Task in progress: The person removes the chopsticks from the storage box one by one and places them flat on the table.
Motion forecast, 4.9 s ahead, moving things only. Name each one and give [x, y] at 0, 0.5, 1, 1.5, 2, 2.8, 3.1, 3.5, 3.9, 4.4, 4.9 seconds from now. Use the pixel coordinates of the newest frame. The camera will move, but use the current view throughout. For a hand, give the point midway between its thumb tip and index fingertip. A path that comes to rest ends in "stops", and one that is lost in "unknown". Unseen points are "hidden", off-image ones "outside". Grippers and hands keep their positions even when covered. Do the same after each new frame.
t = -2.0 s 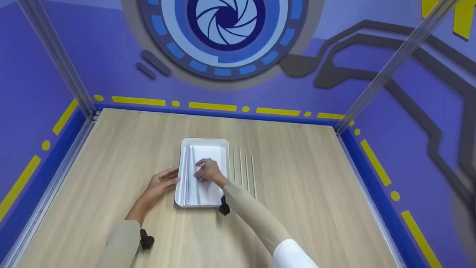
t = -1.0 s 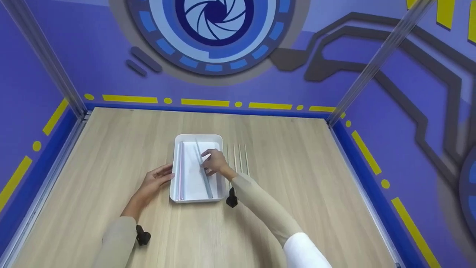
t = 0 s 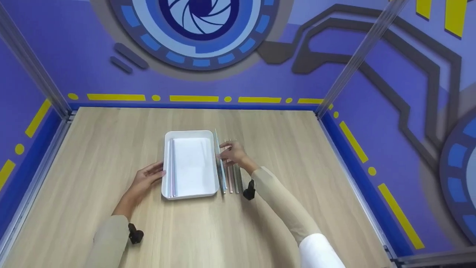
light blue chopstick: [220, 159] [236, 164] [242, 165] [246, 166] stops
light blue chopstick: [174, 167] [174, 167] [174, 167] [174, 167] [174, 167] [174, 167] [174, 167] [174, 167] [175, 168] [184, 167] [193, 165]
right hand: [222, 155] [237, 160] [244, 161] [247, 163] [247, 162] [228, 150] [206, 151] [182, 163] [179, 165] [186, 167] [194, 165]

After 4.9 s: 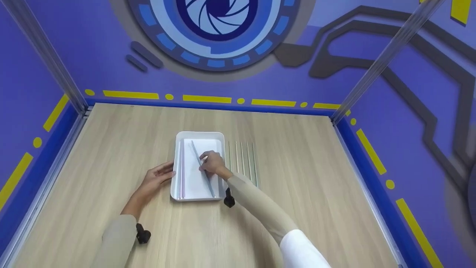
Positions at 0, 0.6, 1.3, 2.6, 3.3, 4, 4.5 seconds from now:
light blue chopstick: [202, 167] [210, 163] [228, 157] [262, 167] stops
right hand: [204, 167] [211, 159] [230, 152] [265, 162] [264, 167] [265, 159] [234, 151]

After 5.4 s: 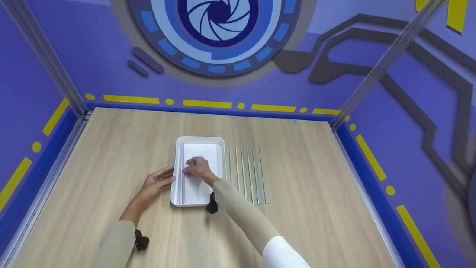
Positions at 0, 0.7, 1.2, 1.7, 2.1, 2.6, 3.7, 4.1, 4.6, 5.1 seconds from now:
pink chopstick: [184, 173] [189, 173] [197, 171] [201, 168] [212, 168] [228, 167] [271, 172] [270, 175] [268, 176] [262, 175]
right hand: [188, 170] [192, 172] [200, 169] [201, 166] [212, 166] [227, 166] [272, 166] [272, 171] [270, 172] [262, 162]

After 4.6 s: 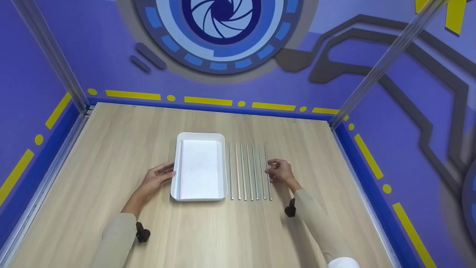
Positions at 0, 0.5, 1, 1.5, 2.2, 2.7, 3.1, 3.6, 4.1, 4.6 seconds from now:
pink chopstick: [181, 169] [181, 169] [181, 169] [181, 169] [187, 170] [203, 168] [205, 165] [212, 164] [225, 159] [241, 159]
right hand: [269, 169] [262, 159] [222, 150] [188, 167] [190, 167] [204, 167] [205, 164] [211, 160] [225, 155] [242, 155]

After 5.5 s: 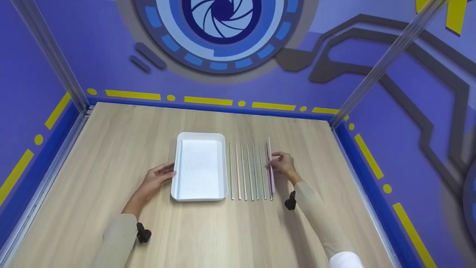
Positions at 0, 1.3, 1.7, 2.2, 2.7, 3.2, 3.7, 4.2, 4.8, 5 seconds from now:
light blue chopstick: [180, 169] [180, 169] [180, 169] [180, 169] [180, 169] [180, 169] [180, 169] [193, 168] [202, 164] [207, 163]
right hand: [273, 162] [275, 168] [276, 167] [267, 159] [226, 156] [190, 166] [184, 167] [195, 170] [203, 165] [207, 162]

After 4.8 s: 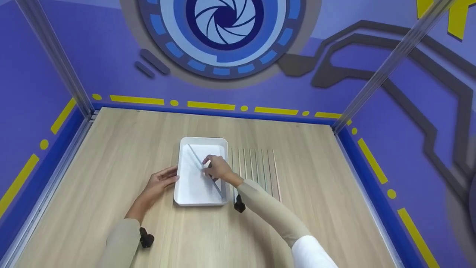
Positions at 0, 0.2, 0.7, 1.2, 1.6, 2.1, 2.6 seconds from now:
light blue chopstick: [205, 169] [210, 168] [222, 165] [237, 164] [254, 162] [277, 166] [289, 174]
right hand: [206, 170] [209, 167] [222, 163] [237, 161] [254, 160] [278, 164] [288, 172]

